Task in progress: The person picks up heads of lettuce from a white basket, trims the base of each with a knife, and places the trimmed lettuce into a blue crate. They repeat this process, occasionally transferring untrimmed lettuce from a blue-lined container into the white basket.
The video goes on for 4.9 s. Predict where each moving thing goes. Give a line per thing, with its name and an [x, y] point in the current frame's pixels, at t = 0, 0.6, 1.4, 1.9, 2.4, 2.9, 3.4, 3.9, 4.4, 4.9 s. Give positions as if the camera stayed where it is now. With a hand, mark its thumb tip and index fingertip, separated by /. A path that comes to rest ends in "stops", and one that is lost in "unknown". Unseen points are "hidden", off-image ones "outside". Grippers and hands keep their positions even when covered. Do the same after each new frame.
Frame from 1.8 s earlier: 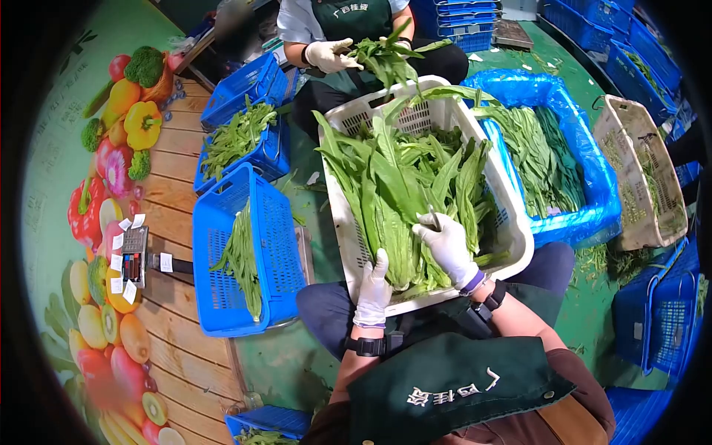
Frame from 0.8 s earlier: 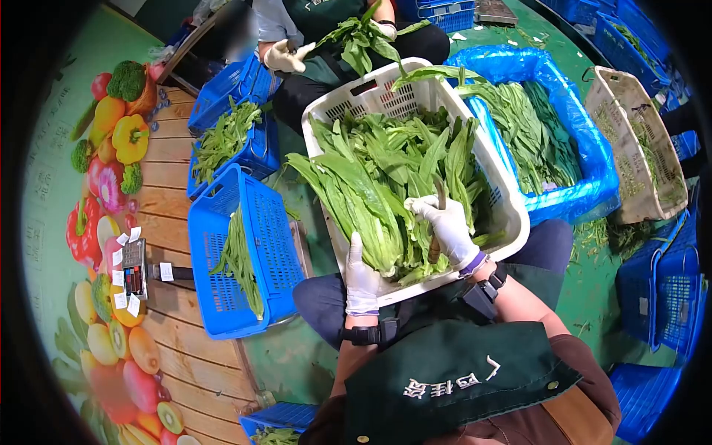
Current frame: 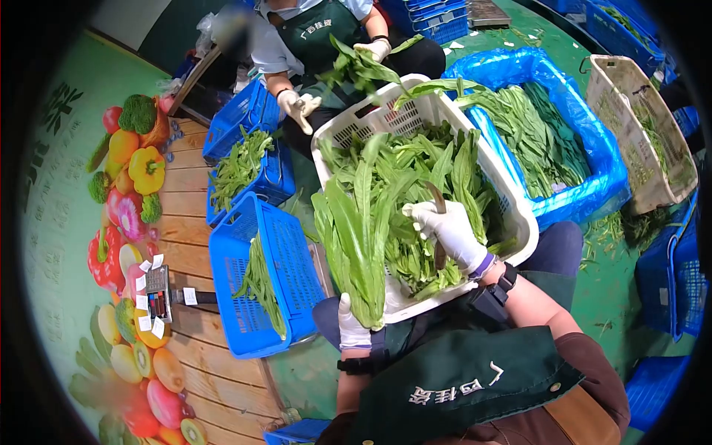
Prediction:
long-leaf lettuce head: [358, 239] [375, 259] [347, 241] [306, 242] [329, 234] [361, 197] [365, 200] [367, 209] [353, 223] [370, 224]
curved knife with wooden handle: [439, 220] [455, 245] [403, 220] [445, 202] [433, 207] [416, 215] hidden hidden hidden hidden
left hand: [337, 294]/[367, 280] [357, 318]/[369, 292] [337, 300]/[351, 275] [316, 293]/[329, 262] [331, 255]/[351, 232] [406, 262]/[390, 235] [402, 256]/[387, 232] [401, 252]/[385, 236] [385, 255]/[376, 246] [394, 248]/[383, 236]
right hand: [416, 211]/[409, 212] [422, 211]/[410, 205] [393, 240]/[399, 204] [436, 216]/[445, 206] [385, 272]/[387, 238] [396, 236]/[409, 203] [401, 232]/[406, 201] [418, 232]/[421, 225] [415, 240]/[413, 218] [416, 237]/[415, 225]

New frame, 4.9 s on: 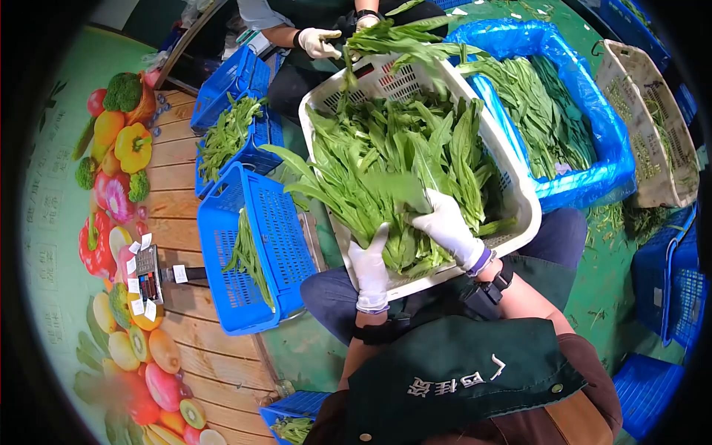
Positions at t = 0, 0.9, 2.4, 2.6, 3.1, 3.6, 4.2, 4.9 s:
long-leaf lettuce head: [358, 200] [348, 202] [369, 209] [373, 205] [364, 204] [357, 216] [353, 217] [356, 211]
curved knife with wooden handle: hidden hidden [406, 219] [411, 219] [461, 195] [415, 218] [403, 232] [408, 226]
left hand: [385, 228]/[372, 214] [371, 242]/[371, 227] [396, 243]/[396, 227] [399, 242]/[400, 226] [382, 239]/[380, 228] [390, 251]/[383, 228] [388, 253]/[382, 232] [385, 248]/[386, 239]
right hand: [409, 217]/[408, 202] [411, 208]/[410, 188] [398, 232]/[398, 218] [399, 231]/[406, 224] [435, 201]/[445, 214] [404, 231]/[396, 225] [400, 244]/[401, 236] [406, 234]/[398, 232]

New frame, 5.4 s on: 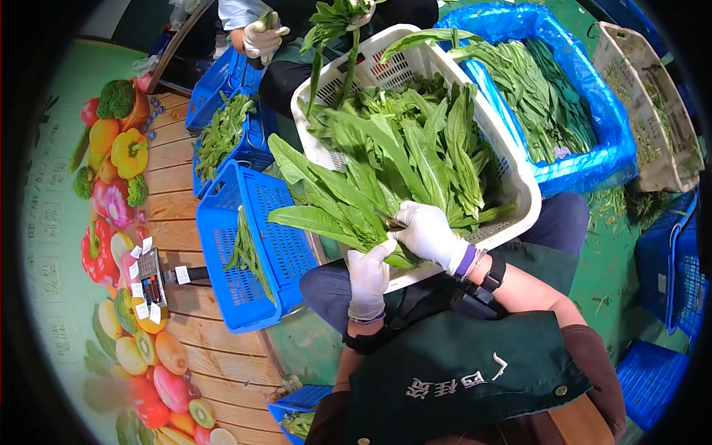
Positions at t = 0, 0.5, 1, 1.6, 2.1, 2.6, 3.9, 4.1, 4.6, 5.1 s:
curved knife with wooden handle: [393, 221] [397, 230] [398, 221] [406, 219] [397, 226] hidden hidden hidden [408, 211] [395, 217]
right hand: [392, 236]/[393, 226] [401, 234]/[407, 229] [391, 228]/[392, 222] [400, 223]/[406, 219] [396, 236]/[390, 219] [395, 224]/[401, 223] [435, 215]/[446, 199] [422, 224]/[427, 204] [402, 218]/[395, 207] [398, 230]/[399, 220]

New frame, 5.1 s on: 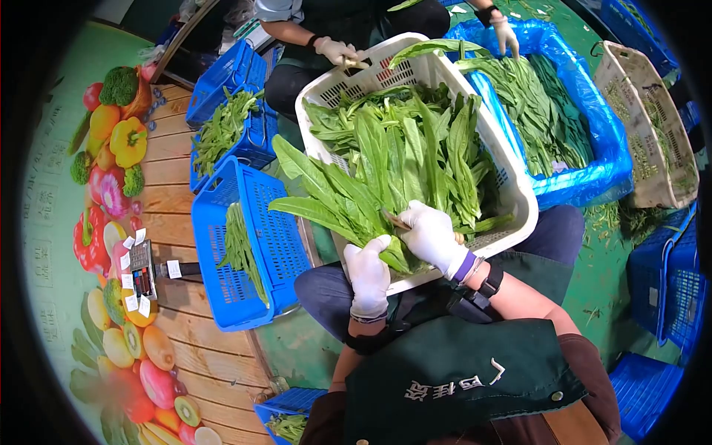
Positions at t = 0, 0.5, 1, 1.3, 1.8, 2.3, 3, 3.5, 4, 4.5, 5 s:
long-leaf lettuce head: [356, 202] [349, 205] [353, 205] [354, 195] [341, 193] [337, 205] [302, 216] [301, 213] [299, 205] [307, 198] [379, 209]
curved knife with wooden handle: [397, 221] [453, 220] [469, 251] [450, 244] [417, 232] [406, 242] [429, 256] [405, 240] [376, 251] [377, 261] [428, 241]
left hand: [385, 237]/[382, 223] [370, 235]/[364, 218] [357, 234]/[354, 212] [319, 242]/[352, 205] [338, 224]/[357, 203] [349, 232]/[364, 212] [345, 231]/[346, 204] [350, 227]/[348, 201] [338, 240]/[342, 201] [320, 244]/[346, 204] [347, 219]/[375, 201]
right hand: [399, 234]/[401, 224] [423, 222]/[424, 216] [431, 233]/[427, 195] [401, 255]/[400, 216] [404, 241]/[406, 219] [402, 254]/[393, 225] [415, 260]/[413, 263] [402, 244]/[404, 244] [376, 253]/[361, 209] [383, 254]/[362, 217] [410, 229]/[404, 230]

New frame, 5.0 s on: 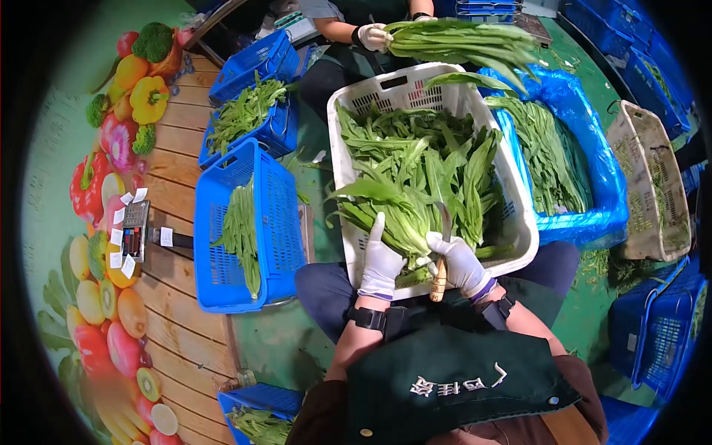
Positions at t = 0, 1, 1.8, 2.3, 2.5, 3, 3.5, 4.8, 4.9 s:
long-leaf lettuce head: [395, 217] [381, 190] [205, 226] [242, 226] stops
curved knife with wooden handle: [443, 250] [439, 224] [446, 221] [525, 211] [554, 207] [613, 198] [592, 200] stops
long-leaf lettuce head: hidden hidden hidden hidden hidden hidden [543, 172] [554, 151] [550, 147]
left hand: [372, 217]/[398, 206] [407, 259]/[401, 239] [212, 249]/[206, 240] [218, 262]/[220, 254] [275, 230]/[276, 211] [489, 176]/[493, 182] [558, 218]/[563, 213] [558, 152]/[575, 148] [551, 149]/[571, 140]
right hand: [430, 237]/[422, 238] [417, 242]/[420, 223] [434, 235]/[430, 229] [435, 232]/[431, 224] [439, 232]/[438, 219] [605, 186]/[598, 185] [596, 210]/[602, 200] stops

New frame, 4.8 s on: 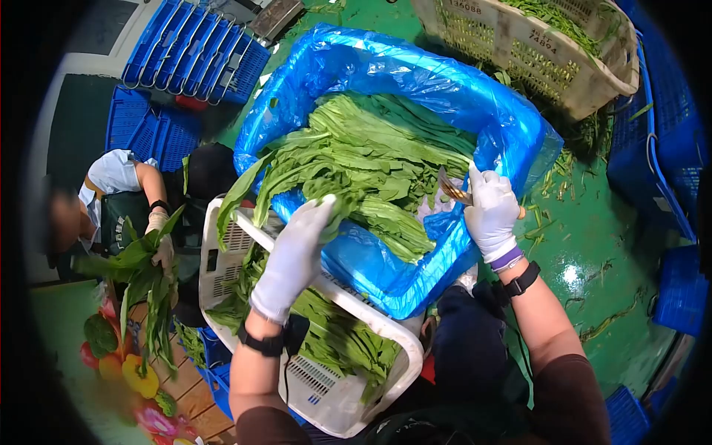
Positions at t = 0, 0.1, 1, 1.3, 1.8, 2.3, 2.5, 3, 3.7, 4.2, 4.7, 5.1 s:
curved knife with wooden handle: [456, 192] [455, 191] hidden hidden hidden [373, 157] [375, 174] [379, 228] [387, 330] [344, 388] [304, 434] outside
long-leaf lettuce head: [339, 200] [326, 212] [285, 239] [286, 261] [280, 295] [280, 295] [280, 295] [280, 295] [280, 295] [293, 303] [258, 405] outside
lettuce head with thick brown stump: hidden hidden hidden hidden [359, 206] [361, 212] [354, 209] [269, 246] [235, 417] stops
long-leaf lettuce head: hidden hidden [351, 167] [351, 167] [356, 156] [360, 162] [359, 161] [300, 147] [352, 296] [367, 302] [295, 406] outside
left hand: [322, 238]/[334, 199] [303, 260]/[308, 215] [266, 306]/[256, 273] [279, 332]/[272, 320] [375, 247]/[378, 237] [440, 219]/[446, 214] [435, 213]/[440, 208] [304, 276]/[270, 237] [328, 337]/[327, 331] [327, 308]/[328, 306] [280, 416]/[268, 404] outside
right hand: [477, 196]/[474, 165] [476, 195]/[474, 165] [366, 195]/[385, 198] [363, 186]/[387, 194] [372, 189]/[387, 175] [381, 183]/[394, 168] [381, 186]/[391, 168] [315, 168]/[332, 149] [352, 288]/[348, 281] [381, 280]/[398, 247] [289, 418]/[261, 405] outside

